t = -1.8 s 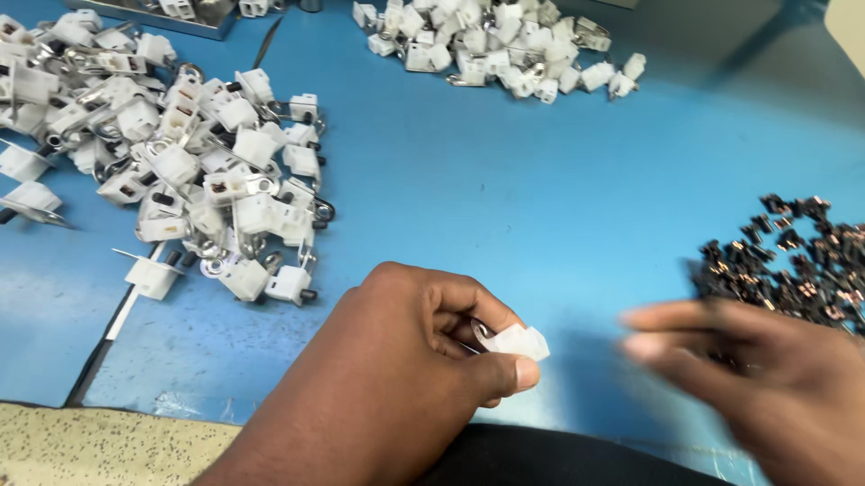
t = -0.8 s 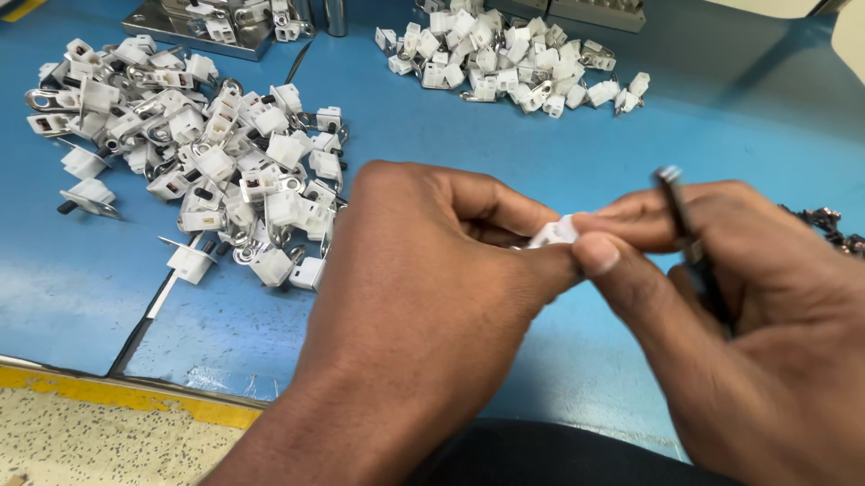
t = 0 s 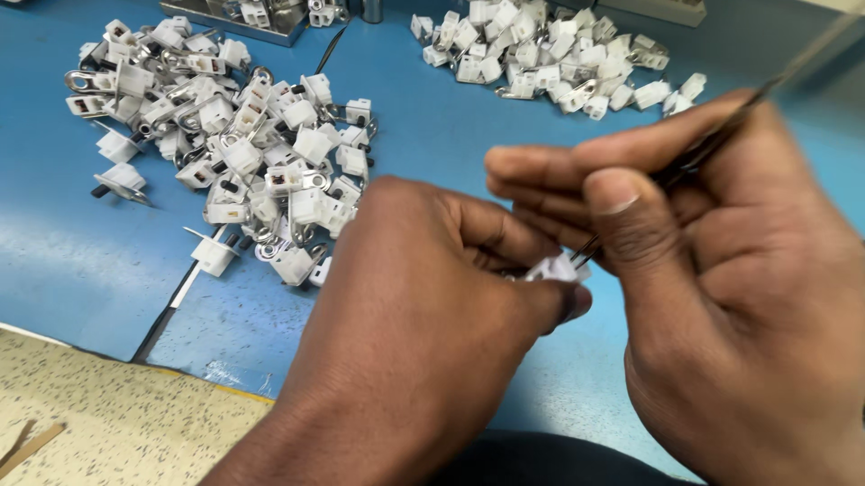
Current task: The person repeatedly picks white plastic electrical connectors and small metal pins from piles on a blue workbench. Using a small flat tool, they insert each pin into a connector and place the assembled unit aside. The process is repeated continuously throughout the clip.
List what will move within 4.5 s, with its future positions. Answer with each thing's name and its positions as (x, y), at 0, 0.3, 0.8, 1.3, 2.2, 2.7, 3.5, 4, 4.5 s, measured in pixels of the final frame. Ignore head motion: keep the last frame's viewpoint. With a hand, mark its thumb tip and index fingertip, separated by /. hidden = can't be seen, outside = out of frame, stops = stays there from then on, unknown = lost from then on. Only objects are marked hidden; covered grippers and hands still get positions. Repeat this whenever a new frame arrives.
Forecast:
dark metal tweezers: (710, 142) (590, 201) (520, 42) (799, 370) (674, 288) (759, 129) (640, 78) (601, 77) (789, 316)
white plastic connector: (554, 270) (372, 127) hidden hidden hidden hidden hidden hidden hidden
white plastic connector: hidden hidden hidden (538, 323) (554, 260) (572, 275) (341, 168) hidden hidden
white plastic connector: hidden hidden hidden hidden hidden hidden hidden (594, 101) (539, 341)
left hand: (575, 302)/(548, 288) (387, 145)/(380, 129) (307, 105)/(271, 22) (564, 348)/(537, 334) (578, 299)/(548, 305) (626, 315)/(597, 301) (365, 200)/(350, 189) (446, 153)/(431, 109) (571, 377)/(546, 369)
right hand: (610, 100)/(594, 95) (579, 115)/(564, 111) (486, 87)/(507, 81) (711, 381)/(729, 354) (615, 276)/(616, 269) (822, 105)/(778, 99) (591, 116)/(593, 119) (574, 111)/(586, 100) (705, 348)/(720, 340)

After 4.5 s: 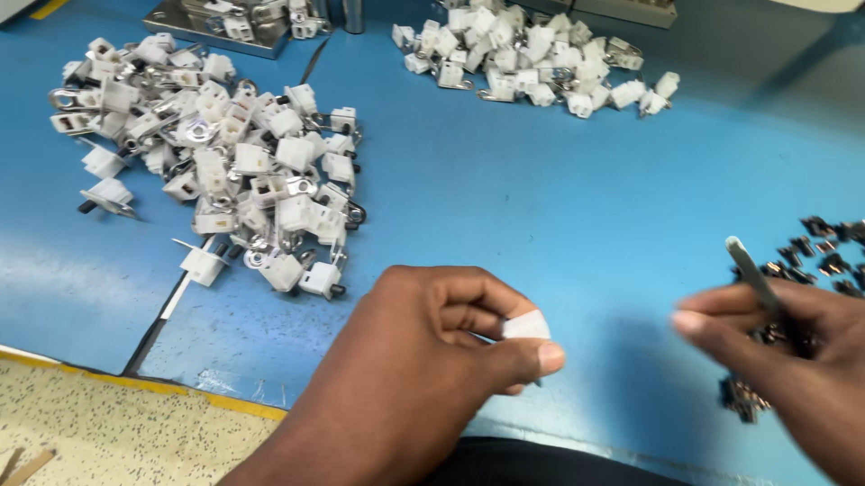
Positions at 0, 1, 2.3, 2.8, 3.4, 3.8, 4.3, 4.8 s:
dark metal tweezers: (764, 290) (696, 289) (639, 103) (547, 69) (798, 283) (747, 231) (675, 284) (691, 131)
white plastic connector: (527, 327) (542, 271) (509, 215) (283, 123) hidden hidden hidden hidden
white plastic connector: hidden hidden hidden (531, 81) (559, 327) (610, 314) (533, 294) (548, 256)
black pin with copper contacts: hidden hidden hidden hidden (723, 305) (697, 296) (651, 278) (573, 249)
left hand: (559, 357)/(536, 354) (586, 297)/(571, 293) (536, 232)/(518, 233) (295, 128)/(285, 88) (598, 382)/(565, 354) (646, 365)/(617, 341) (583, 325)/(565, 324) (590, 300)/(563, 289)
right hand: (688, 327)/(703, 319) (589, 278)/(577, 253) (649, 87)/(639, 75) (523, 92)/(545, 70) (723, 313)/(730, 307) (686, 267)/(690, 262) (624, 272)/(611, 254) (715, 129)/(693, 118)

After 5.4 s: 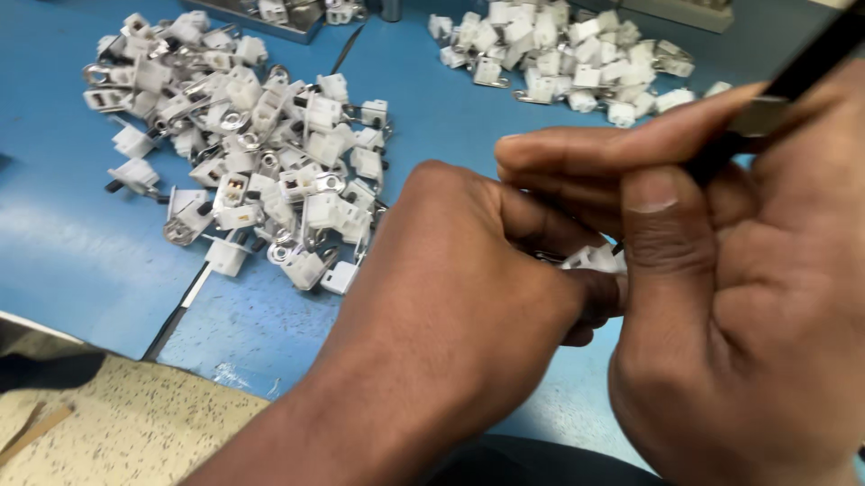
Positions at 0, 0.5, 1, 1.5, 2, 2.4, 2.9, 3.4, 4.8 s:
dark metal tweezers: (750, 124) (622, 82) (629, 47) (682, 282) (802, 250) (788, 238) outside (748, 251) (678, 101)
white plastic connector: (592, 261) (534, 204) (290, 87) hidden hidden hidden hidden hidden hidden
white plastic connector: hidden hidden (613, 71) (545, 309) (674, 384) (787, 459) (719, 360) (493, 350) hidden
black pin with copper contacts: hidden hidden hidden hidden (754, 270) (726, 277) (664, 294) (515, 332) hidden
left hand: (610, 289)/(589, 295) (565, 213)/(556, 219) (293, 98)/(292, 64) (565, 354)/(543, 345) (719, 424)/(652, 400) outside/(785, 472) (734, 373)/(666, 396) (548, 424)/(499, 388) (538, 270)/(521, 196)
right hand: (655, 94)/(626, 87) (606, 91)/(587, 90) (604, 74)/(631, 67) (665, 321)/(654, 320) (773, 284)/(781, 286) (757, 280)/(767, 261) (771, 346)/(775, 331) (847, 193)/(764, 202) (631, 144)/(633, 141)

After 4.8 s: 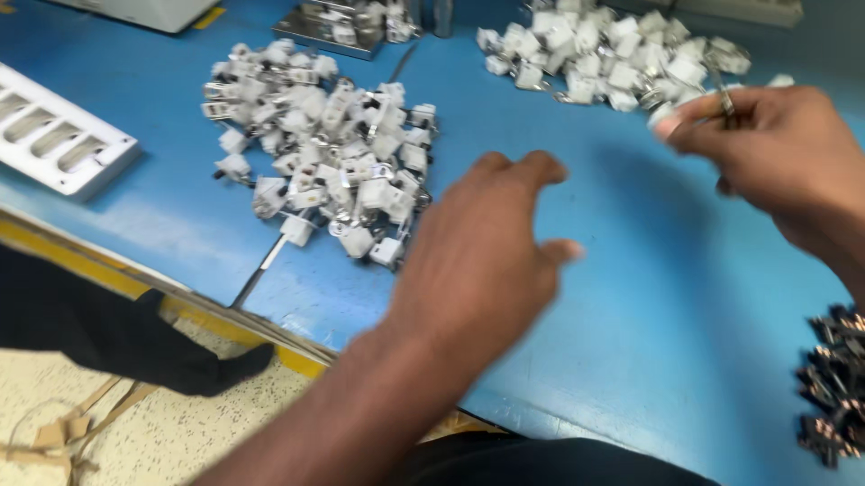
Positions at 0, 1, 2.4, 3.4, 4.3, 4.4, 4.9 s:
dark metal tweezers: (723, 97) outside (697, 211) (627, 275) (733, 279) (732, 282) (797, 194)
white plastic connector: (664, 119) (645, 322) (570, 318) (467, 202) stops
white plastic connector: hidden hidden hidden (555, 240) (544, 272) (535, 275) (605, 290)
black pin with copper contacts: hidden hidden hidden hidden (695, 304) (688, 299) (645, 211)
left hand: (564, 253)/(550, 185) (691, 356)/(649, 340) (614, 332)/(584, 317) (598, 223)/(592, 273) (596, 294)/(550, 281) (582, 297)/(543, 293) (656, 325)/(603, 325)
right hand: (673, 142)/(677, 140) (766, 272)/(766, 267) (671, 221)/(655, 209) (648, 302)/(640, 272) (716, 303)/(721, 289) (682, 303)/(689, 285) (692, 218)/(669, 195)

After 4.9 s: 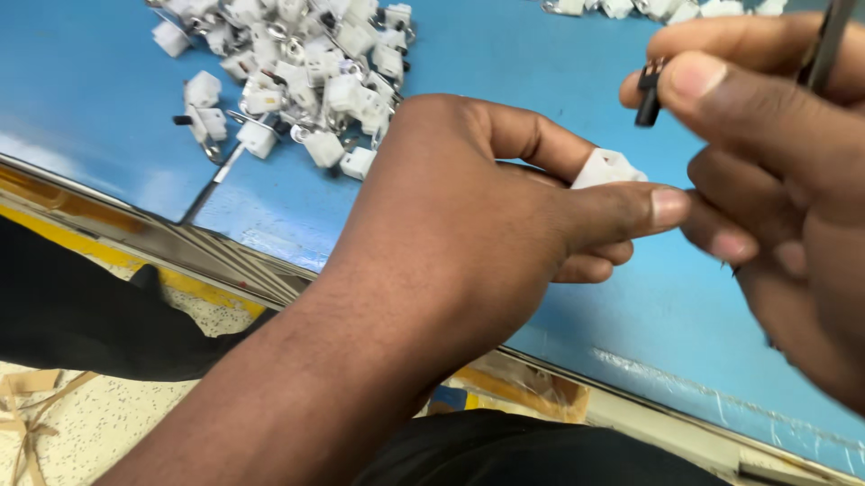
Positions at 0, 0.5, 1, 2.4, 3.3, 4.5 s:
dark metal tweezers: (822, 54) (792, 124) (677, 91) outside outside (844, 118)
white plastic connector: (607, 170) (592, 169) (592, 175) (593, 101) (414, 143) (414, 143)
white plastic connector: hidden hidden hidden hidden (559, 12) (628, 201)
black pin with copper contacts: (649, 94) (601, 159) (608, 170) (601, 109) hidden hidden
left hand: (660, 206)/(597, 221) (659, 202)/(594, 206) (668, 214)/(600, 235) (631, 149)/(585, 186) (458, 145)/(456, 98) (676, 235)/(640, 242)
right hand: (703, 93)/(675, 76) (775, 50)/(718, 28) outside outside (559, 14)/outside (707, 161)/(704, 151)

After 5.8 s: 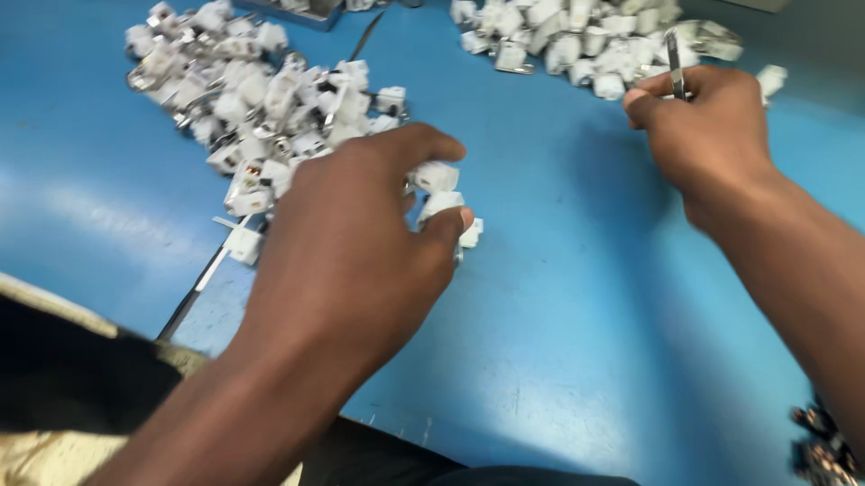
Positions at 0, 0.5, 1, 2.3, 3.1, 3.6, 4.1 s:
dark metal tweezers: (676, 68) (624, 244) (827, 348) (821, 282) (637, 64) (633, 28) outside
white plastic connector: hidden (568, 274) (594, 411) (624, 371) (437, 222) (422, 221) (406, 220)
white plastic connector: hidden hidden hidden hidden hidden (593, 57) (597, 397)
left hand: (463, 221)/(452, 160) (567, 334)/(562, 249) (652, 459)/(603, 417) (667, 416)/(616, 378) (475, 267)/(450, 207) (521, 248)/(491, 160) (622, 441)/(588, 416)
right hand: (629, 98)/(634, 101) (604, 296)/(616, 297) (782, 397)/(800, 379) outside/(838, 145) (618, 97)/(618, 99) (590, 63)/(596, 76) (786, 383)/(783, 350)

